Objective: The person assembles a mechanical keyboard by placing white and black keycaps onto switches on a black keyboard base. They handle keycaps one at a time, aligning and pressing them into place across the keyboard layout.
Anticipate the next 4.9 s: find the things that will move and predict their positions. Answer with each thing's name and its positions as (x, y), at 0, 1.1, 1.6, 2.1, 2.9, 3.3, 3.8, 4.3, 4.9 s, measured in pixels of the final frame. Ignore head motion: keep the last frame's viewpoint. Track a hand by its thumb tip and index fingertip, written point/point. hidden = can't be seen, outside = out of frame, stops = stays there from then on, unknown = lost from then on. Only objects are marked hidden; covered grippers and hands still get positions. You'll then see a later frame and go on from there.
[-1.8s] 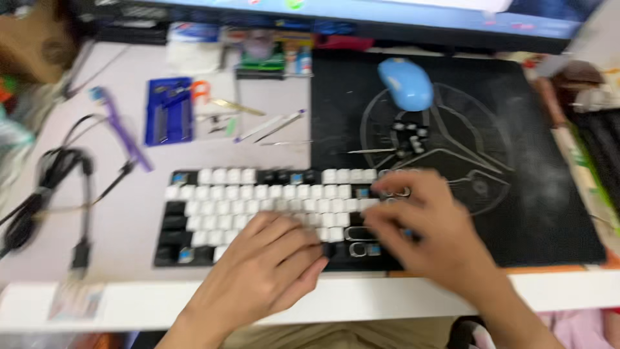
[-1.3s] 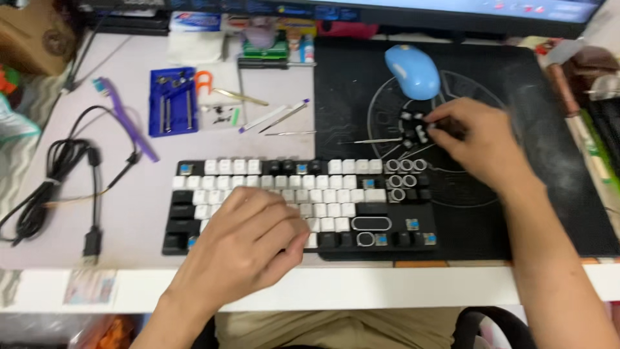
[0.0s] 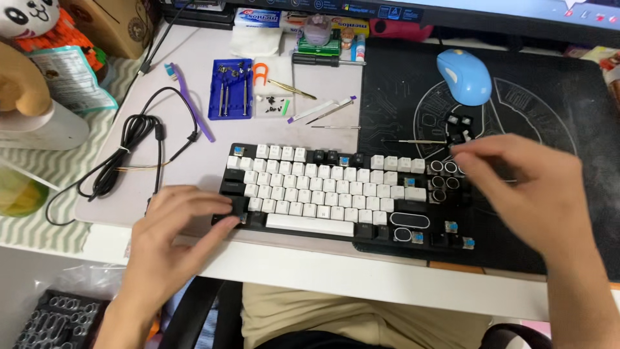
wide black keycap: hidden (493, 147) (445, 212) (437, 209) (430, 184) (412, 175) hidden hidden hidden
left hand: (236, 224)/(231, 212) (237, 226)/(241, 218) (238, 224)/(248, 211) (331, 232)/(333, 219) (422, 205)/(416, 181) (421, 230)/(409, 181) (434, 260)/(424, 176) (440, 264)/(426, 178) (430, 254)/(425, 191)
right hand: (460, 158)/(456, 151) (484, 155)/(490, 143) (431, 226)/(445, 199) (443, 219)/(440, 201) (442, 199)/(442, 189) (421, 183)/(416, 176) (435, 190)/(426, 193) (469, 153)/(462, 138) (482, 173)/(484, 166)

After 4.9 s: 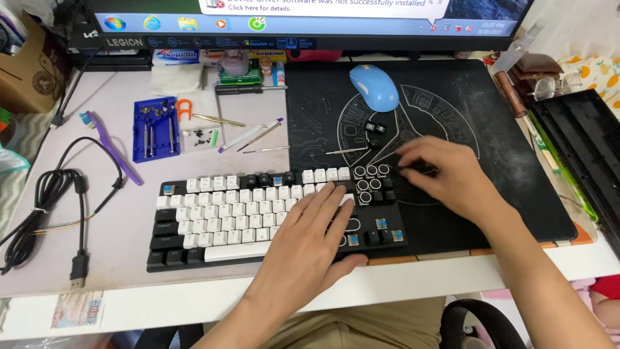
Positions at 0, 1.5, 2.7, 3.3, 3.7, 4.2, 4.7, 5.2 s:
small black keycap: (396, 161) (383, 223) stops
small black keycap: hidden (379, 129) (384, 140) (411, 184) (412, 203) (309, 166) (275, 175) (274, 178)
left hand: (367, 258)/(352, 200) (350, 253)/(347, 236) (348, 253)/(347, 234) (349, 251)/(348, 234) (350, 253)/(349, 233) (349, 252)/(347, 237) (342, 248)/(343, 240) (342, 247)/(344, 238)
right hand: (402, 173)/(402, 167) (389, 235)/(400, 239) (390, 148)/(393, 145) (412, 194)/(418, 172) (410, 217)/(408, 196) (302, 181)/(289, 152) (275, 184)/(269, 176) (272, 181)/(274, 181)

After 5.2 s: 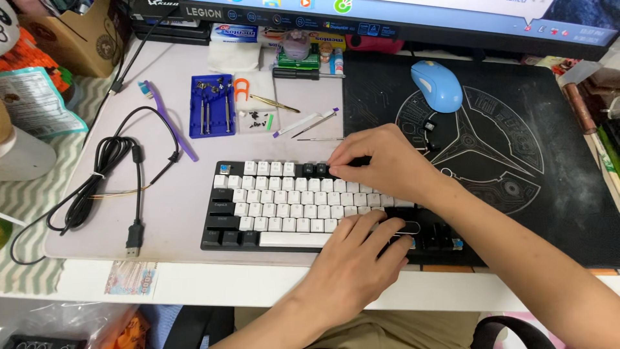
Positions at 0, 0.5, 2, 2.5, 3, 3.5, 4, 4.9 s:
small black keycap: (429, 126) hidden (463, 241) (448, 242) (433, 243) (418, 245) hidden hidden
small black keycap: (433, 147) (433, 147) (433, 147) (433, 147) (433, 147) (433, 147) (452, 153) (461, 241)
left hand: (399, 248)/(405, 239) (402, 256)/(406, 241) (402, 255)/(403, 237) (398, 255)/(406, 242) (393, 260)/(409, 242) (408, 262)/(410, 244) (408, 262)/(416, 242) (412, 265)/(418, 242)
right hand: (330, 172)/(330, 172) (364, 132)/(363, 134) (459, 245)/(476, 230) (408, 245)/(419, 248) (413, 249)/(415, 250) (471, 183)/(465, 174) (451, 162)/(449, 149) (457, 252)/(455, 230)

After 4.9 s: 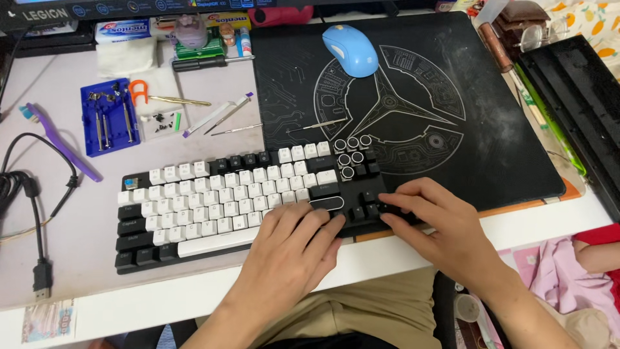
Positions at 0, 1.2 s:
left hand: (340, 241)/(341, 217) (188, 258)/(177, 213)
right hand: (385, 218)/(379, 196) (314, 268)/(305, 193)

